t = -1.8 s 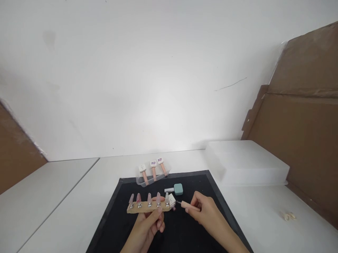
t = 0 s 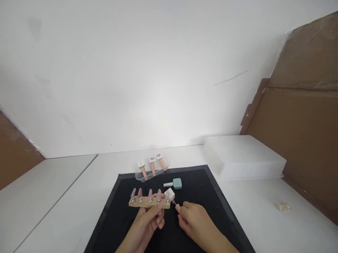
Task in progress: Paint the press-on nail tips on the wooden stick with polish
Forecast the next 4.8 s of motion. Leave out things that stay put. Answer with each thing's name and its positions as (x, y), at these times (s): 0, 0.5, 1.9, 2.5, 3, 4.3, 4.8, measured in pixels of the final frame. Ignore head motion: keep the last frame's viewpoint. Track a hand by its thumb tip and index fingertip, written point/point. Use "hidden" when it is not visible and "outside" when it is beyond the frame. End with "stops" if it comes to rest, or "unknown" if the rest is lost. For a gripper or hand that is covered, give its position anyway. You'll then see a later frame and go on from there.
wooden stick with press-on nail tips: (150, 202) (150, 202) (149, 204) (155, 211) (156, 212) (160, 216) (160, 216)
peach nail polish brush cap: (180, 210) (181, 208) (191, 202) (191, 204) (191, 208) (193, 213) (195, 207)
left hand: (162, 201)/(163, 188) (162, 201)/(163, 189) (162, 207)/(162, 200) (169, 220)/(168, 214) (170, 218)/(168, 213) (179, 227)/(174, 220) (179, 230)/(173, 221)
right hand: (183, 214)/(178, 218) (184, 211)/(181, 213) (186, 200)/(190, 203) (190, 212)/(190, 203) (189, 213)/(190, 212) (187, 206)/(191, 214) (188, 201)/(194, 209)

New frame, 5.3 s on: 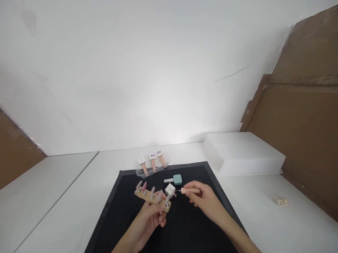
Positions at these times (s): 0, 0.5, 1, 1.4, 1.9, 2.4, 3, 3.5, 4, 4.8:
wooden stick with press-on nail tips: (152, 199) (152, 200) (153, 200) (153, 201) (153, 201) (154, 200) (153, 201) (153, 202) (157, 205) (159, 208)
peach nail polish brush cap: (190, 190) (189, 199) (185, 202) (184, 202) (183, 201) (182, 201) (184, 200) (191, 190) (190, 195) (190, 198)
left hand: (165, 203)/(165, 199) (165, 203)/(166, 199) (166, 205)/(166, 200) (166, 205)/(166, 200) (168, 209)/(167, 202) (168, 208)/(167, 201) (168, 209)/(167, 202) (168, 208)/(167, 203) (172, 214)/(170, 207) (175, 217)/(171, 210)
right hand: (186, 191)/(183, 191) (184, 197)/(188, 202) (184, 200)/(190, 206) (183, 198)/(189, 206) (184, 201)/(187, 207) (186, 204)/(184, 205) (183, 197)/(182, 205) (188, 186)/(187, 192) (190, 194)/(189, 195) (187, 199)/(188, 206)

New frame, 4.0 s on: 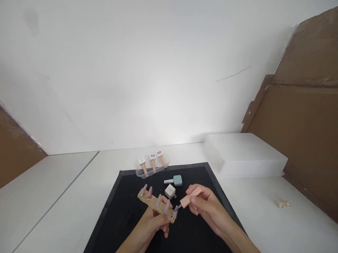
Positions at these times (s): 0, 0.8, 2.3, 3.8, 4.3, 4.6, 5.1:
wooden stick with press-on nail tips: (157, 207) (159, 209) (160, 213) stops
peach nail polish brush cap: (191, 197) (191, 200) (193, 207) (194, 199) (192, 207) (195, 200) (195, 201)
left hand: (173, 215)/(170, 208) (176, 219)/(172, 211) (179, 217)/(176, 216) stops
right hand: (191, 195)/(190, 197) (188, 201)/(189, 208) (185, 204)/(195, 218) (190, 195)/(191, 204) (190, 208)/(191, 211) (192, 200)/(192, 204) (192, 201)/(192, 207)

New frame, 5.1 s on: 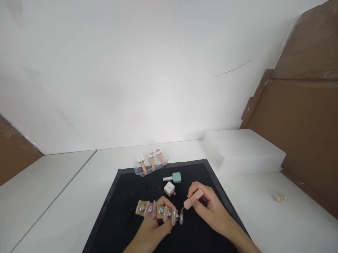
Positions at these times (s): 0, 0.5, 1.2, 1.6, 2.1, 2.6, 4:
right hand: (190, 199)/(190, 205) (189, 205)/(192, 212) (191, 197)/(193, 204) (190, 204)/(189, 210) (190, 203)/(189, 209) (190, 203)/(189, 208) (191, 194)/(192, 199)

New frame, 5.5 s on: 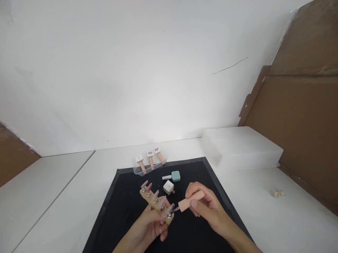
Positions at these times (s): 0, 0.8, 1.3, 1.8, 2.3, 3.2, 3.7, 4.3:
wooden stick with press-on nail tips: (156, 204) (157, 205) (158, 205) (152, 205) (150, 209) (151, 214) stops
left hand: (167, 214)/(168, 209) (165, 215)/(167, 208) (166, 216)/(167, 211) (170, 206)/(167, 206) (170, 204)/(169, 206) (169, 210)/(167, 205) (169, 213)/(168, 207) (169, 220)/(170, 213)
right hand: (191, 199)/(187, 200) (192, 196)/(190, 198) (187, 198)/(187, 200) (195, 194)/(192, 197) (188, 201)/(191, 205) (188, 201)/(192, 210) (189, 194)/(190, 204) (188, 195)/(190, 204)

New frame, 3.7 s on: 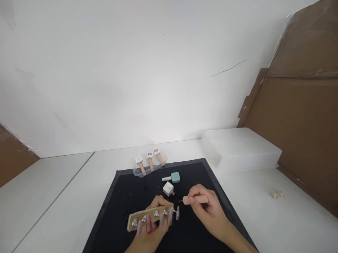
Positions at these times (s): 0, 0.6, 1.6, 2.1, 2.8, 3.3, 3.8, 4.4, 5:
wooden stick with press-on nail tips: (152, 216) (153, 217) (153, 216) (151, 213) (152, 206) (154, 205) (154, 206) (156, 209) (159, 212)
peach nail polish brush cap: (195, 200) (194, 200) (190, 208) (195, 201) (190, 204) (191, 202) (193, 197) stops
left hand: (169, 215)/(168, 209) (169, 222)/(170, 215) (170, 224)/(170, 216) (172, 211)/(169, 209) (171, 208)/(168, 207) (168, 213)/(168, 206) (167, 214)/(168, 209) (174, 217)/(170, 212) (177, 222)/(171, 219)
right hand: (188, 196)/(190, 205) (188, 197)/(190, 205) (184, 207)/(187, 216) (189, 194)/(190, 205) (185, 200)/(185, 207) (188, 198)/(185, 203) (191, 192)/(187, 197) (189, 191)/(186, 198) (187, 191)/(188, 203)

